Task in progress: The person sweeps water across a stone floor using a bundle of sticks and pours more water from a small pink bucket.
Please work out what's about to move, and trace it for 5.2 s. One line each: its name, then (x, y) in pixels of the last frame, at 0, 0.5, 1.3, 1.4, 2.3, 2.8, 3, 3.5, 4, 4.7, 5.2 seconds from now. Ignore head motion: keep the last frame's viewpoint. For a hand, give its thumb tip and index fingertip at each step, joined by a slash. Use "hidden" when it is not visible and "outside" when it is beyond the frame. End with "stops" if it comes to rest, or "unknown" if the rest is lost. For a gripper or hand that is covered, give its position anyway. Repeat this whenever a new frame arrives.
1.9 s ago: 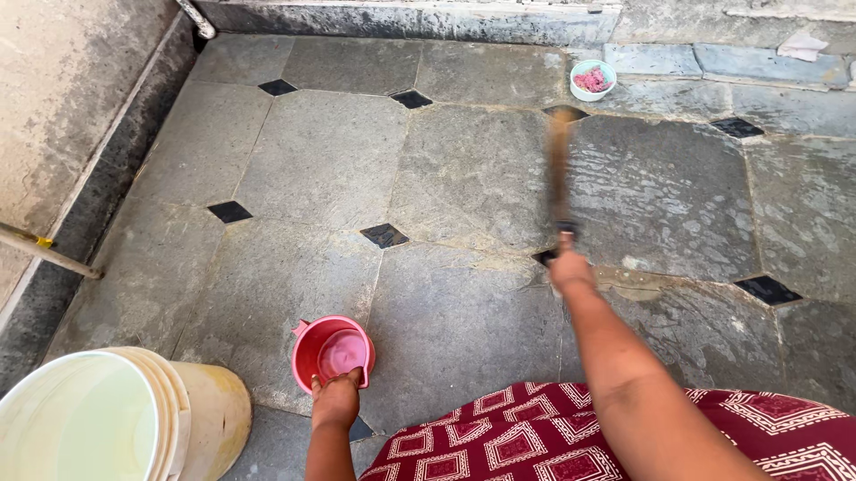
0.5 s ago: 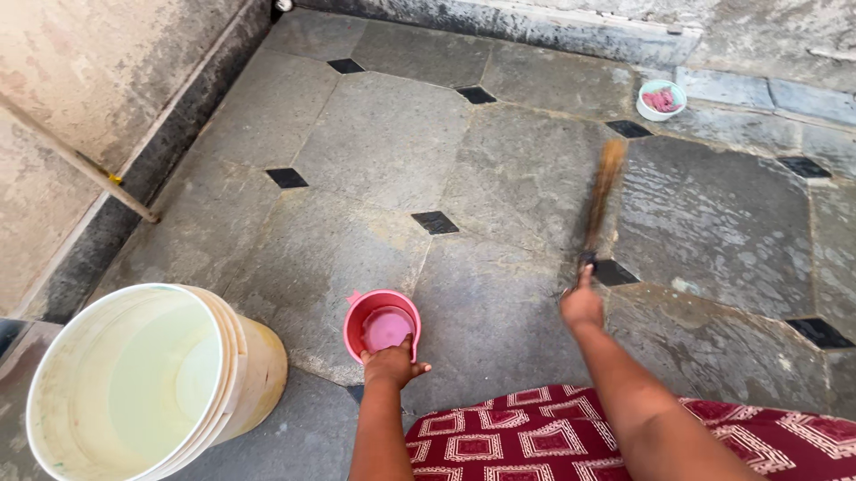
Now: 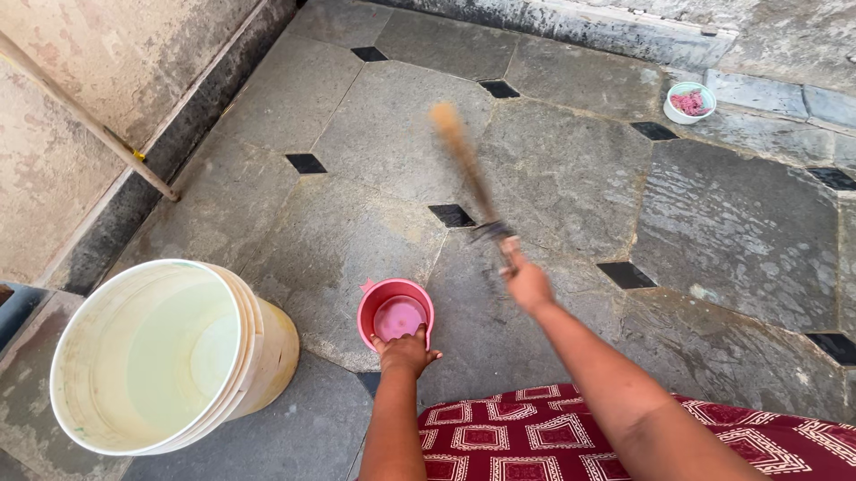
stick broom: (472, 178) (517, 181) (524, 203) (469, 222) (465, 244) (470, 244) (468, 246) (470, 241) (448, 257) (459, 283) (415, 315)
small pink bucket with spout: (396, 315) (396, 316) (396, 316) (396, 317) (392, 312) (350, 340) (348, 337) (368, 317) (349, 332) (331, 318) (333, 311)
left hand: (441, 355)/(421, 327) (441, 357)/(423, 332) (441, 358)/(422, 339) (440, 359)/(421, 339) (408, 343)/(411, 340) (371, 343)/(353, 334) (378, 338)/(360, 327) (393, 328)/(378, 316) (380, 336)/(363, 325) (351, 329)/(342, 334) (349, 334)/(346, 334)
right hand: (507, 271)/(514, 251) (527, 268)/(534, 248) (527, 290)/(538, 285) (501, 310)/(506, 292) (536, 322)/(535, 304) (537, 316)/(546, 305) (531, 317)/(544, 312) (539, 312)/(542, 295) (528, 319)/(532, 298) (538, 334)/(547, 325) (490, 345)/(499, 337)

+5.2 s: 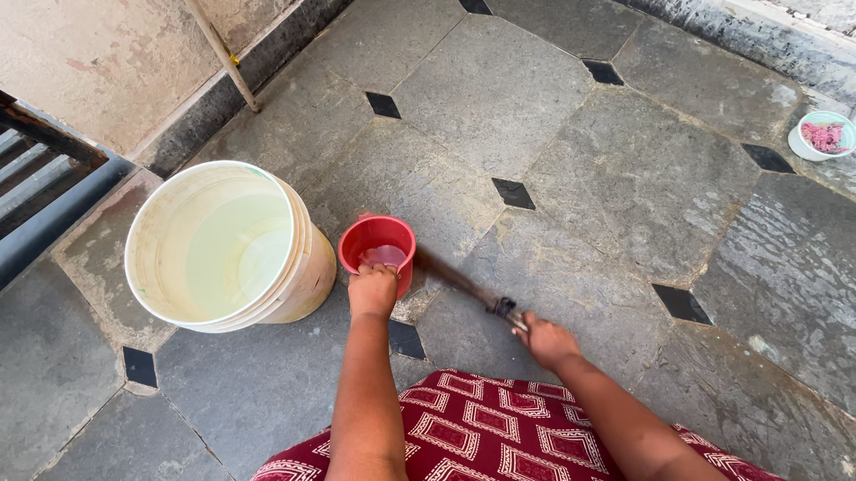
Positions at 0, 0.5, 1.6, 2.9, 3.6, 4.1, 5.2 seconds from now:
stick broom: (452, 277) (573, 224) (501, 273) (533, 201) (643, 211) (672, 224) (784, 310)
small pink bucket with spout: (377, 251) (377, 255) (379, 271) (389, 271) (388, 270) (389, 269) (418, 267)
left hand: (387, 276)/(384, 276) (396, 277)/(388, 281) (399, 298)/(397, 297) (412, 295)/(414, 291) (413, 294)/(415, 292) (410, 292)/(411, 289) (438, 296)/(433, 288)
right hand: (517, 326)/(529, 322) (602, 306)/(618, 304) (580, 347)/(590, 343) (557, 297)/(568, 290) (617, 283)/(629, 288) (643, 304)/(658, 306) (711, 365)/(725, 373)

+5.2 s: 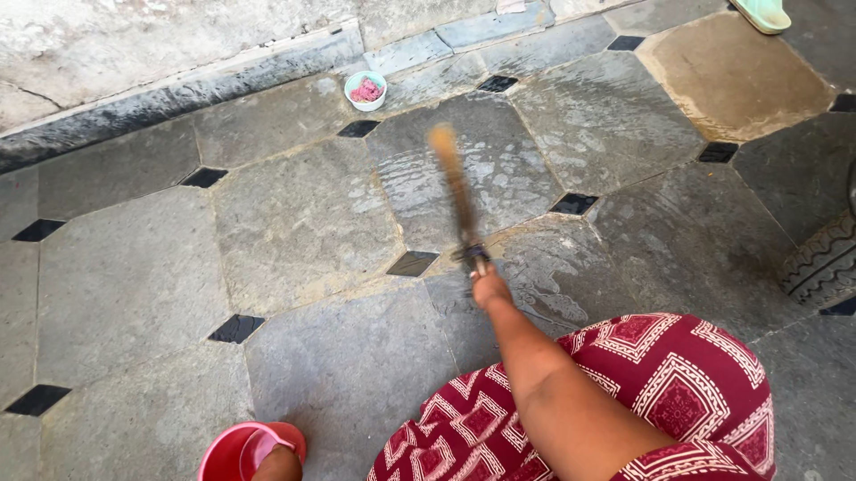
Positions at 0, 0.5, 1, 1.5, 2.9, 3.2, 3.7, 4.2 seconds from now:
stick broom: (460, 200) (397, 229) (482, 199) (438, 200) (570, 146) (491, 143) (569, 152) (448, 193)
small pink bucket with spout: (250, 454) (252, 454) (247, 458) (247, 451) (271, 390) stops
left hand: (294, 450)/(287, 446) (295, 452)/(289, 447) (292, 459)/(288, 452) (291, 452)/(284, 450) (299, 380)/(298, 384) (309, 378)/(308, 378) (315, 392)/(308, 391) (310, 389)/(304, 390)
right hand: (471, 271)/(485, 263) (440, 297)/(449, 290) (474, 276)/(490, 271) (475, 267)/(480, 256) (562, 212)/(578, 206) (505, 210)/(514, 202) (554, 221)/(572, 210) (495, 265)/(501, 240)

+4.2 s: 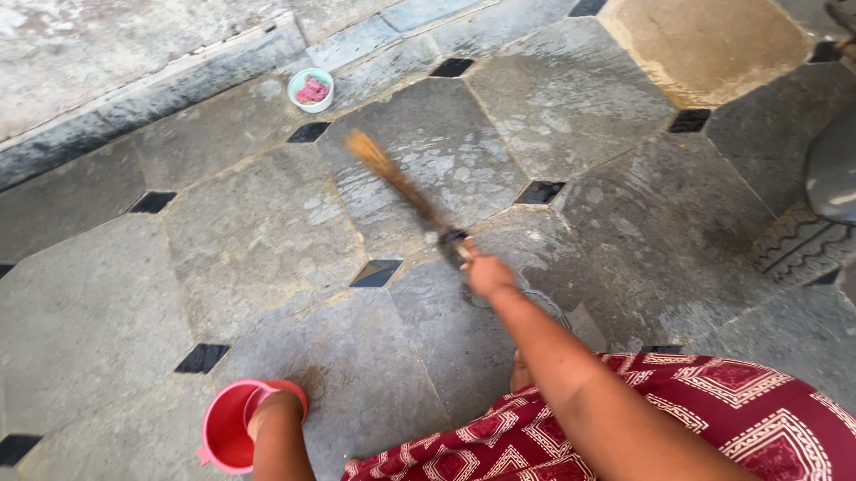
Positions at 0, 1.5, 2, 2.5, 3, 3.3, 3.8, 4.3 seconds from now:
stick broom: (411, 195) (416, 225) (506, 174) (332, 230) (430, 146) (325, 220) (348, 200) (433, 168)
small pink bucket with spout: (250, 424) (253, 418) (250, 424) (244, 423) (236, 427) (225, 434) (229, 422) (242, 420)
left hand: (293, 414)/(289, 415) (292, 406)/(291, 400) (296, 401)/(293, 398) (298, 389)/(294, 392) (298, 392)/(287, 388) (291, 405)/(285, 380) (305, 415)/(290, 392) (319, 407)/(298, 386)
right hand: (467, 265)/(472, 238) (457, 313)/(463, 287) (516, 269)/(525, 252) (409, 285)/(415, 266) (456, 214)/(466, 193) (407, 245)/(403, 224) (403, 254)/(414, 248) (457, 230)/(471, 223)

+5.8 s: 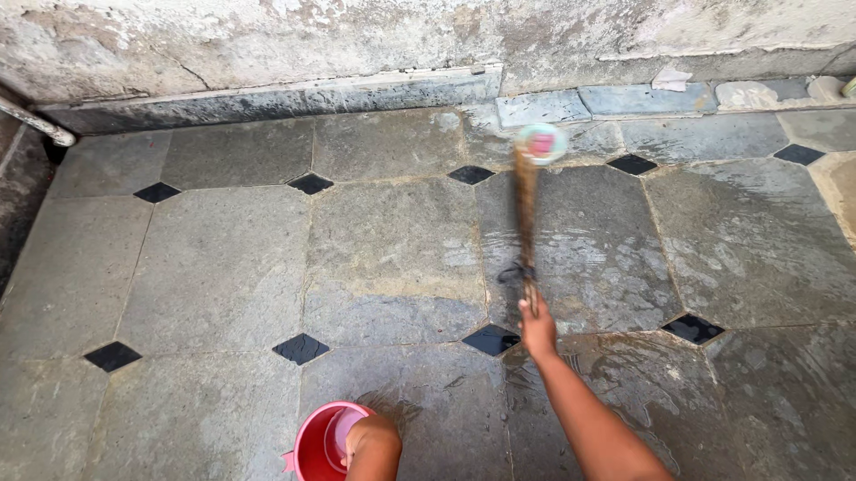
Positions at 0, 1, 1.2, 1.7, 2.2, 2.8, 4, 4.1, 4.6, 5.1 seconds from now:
stick broom: (527, 227) (490, 221) (508, 220) (550, 228) (530, 240) (508, 269) (603, 266) (616, 284) (466, 309) (571, 310)
small pink bucket with spout: (333, 442) (340, 449) outside outside outside (345, 425) (404, 370) (387, 380) (379, 406) (382, 414)
small pale blue bowl with pink contents: (542, 144) (742, 177) stops
left hand: (378, 461)/(374, 456) (380, 447)/(380, 444) (397, 414)/(392, 418) outside (457, 475)/(404, 402) (353, 464)/(361, 462) (415, 393)/(416, 386) (402, 406)/(402, 399) (393, 445)/(395, 442) (398, 475)/(402, 430)
right hand: (523, 302)/(530, 291) (517, 298)/(528, 279) (542, 295)/(555, 282) (561, 304)/(578, 281) (558, 306)/(571, 281) (522, 362)/(538, 335) (579, 356)/(602, 341) (582, 365)/(610, 354) (490, 413)/(497, 394) (546, 403)/(561, 388)

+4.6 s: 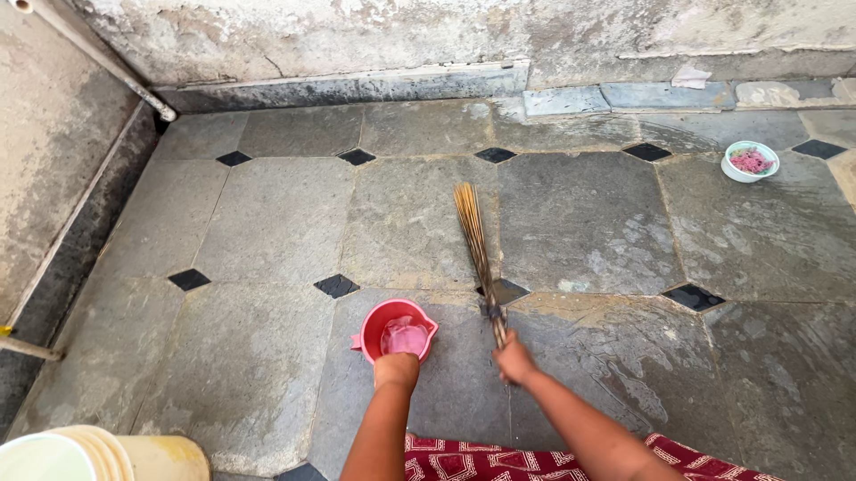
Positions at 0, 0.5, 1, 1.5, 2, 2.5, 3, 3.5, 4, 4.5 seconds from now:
stick broom: (480, 262) (575, 267) (513, 225) (502, 232) (573, 203) (485, 209) (599, 212) (403, 263) (614, 266) (402, 275)
small pink bucket with spout: (397, 334) (399, 335) (404, 339) (406, 338) (405, 339) (407, 338) (408, 339) (405, 341) (373, 345) (334, 372)
left hand: (406, 367)/(408, 368) (407, 387)/(415, 353) (402, 398)/(423, 352) (404, 397)/(428, 351) (405, 422)/(427, 356) (401, 410)/(431, 356) (407, 411)/(434, 355) (413, 389)/(436, 352) (390, 382)/(402, 344) (362, 395)/(362, 360)
right hand: (494, 353)/(503, 339) (546, 348)/(562, 339) (519, 302)/(536, 290) (513, 315)/(526, 293) (557, 278)/(574, 263) (508, 280)/(513, 264) (564, 269)/(573, 266) (459, 325)/(459, 299) (572, 331)/(608, 307) (456, 347)/(461, 314)

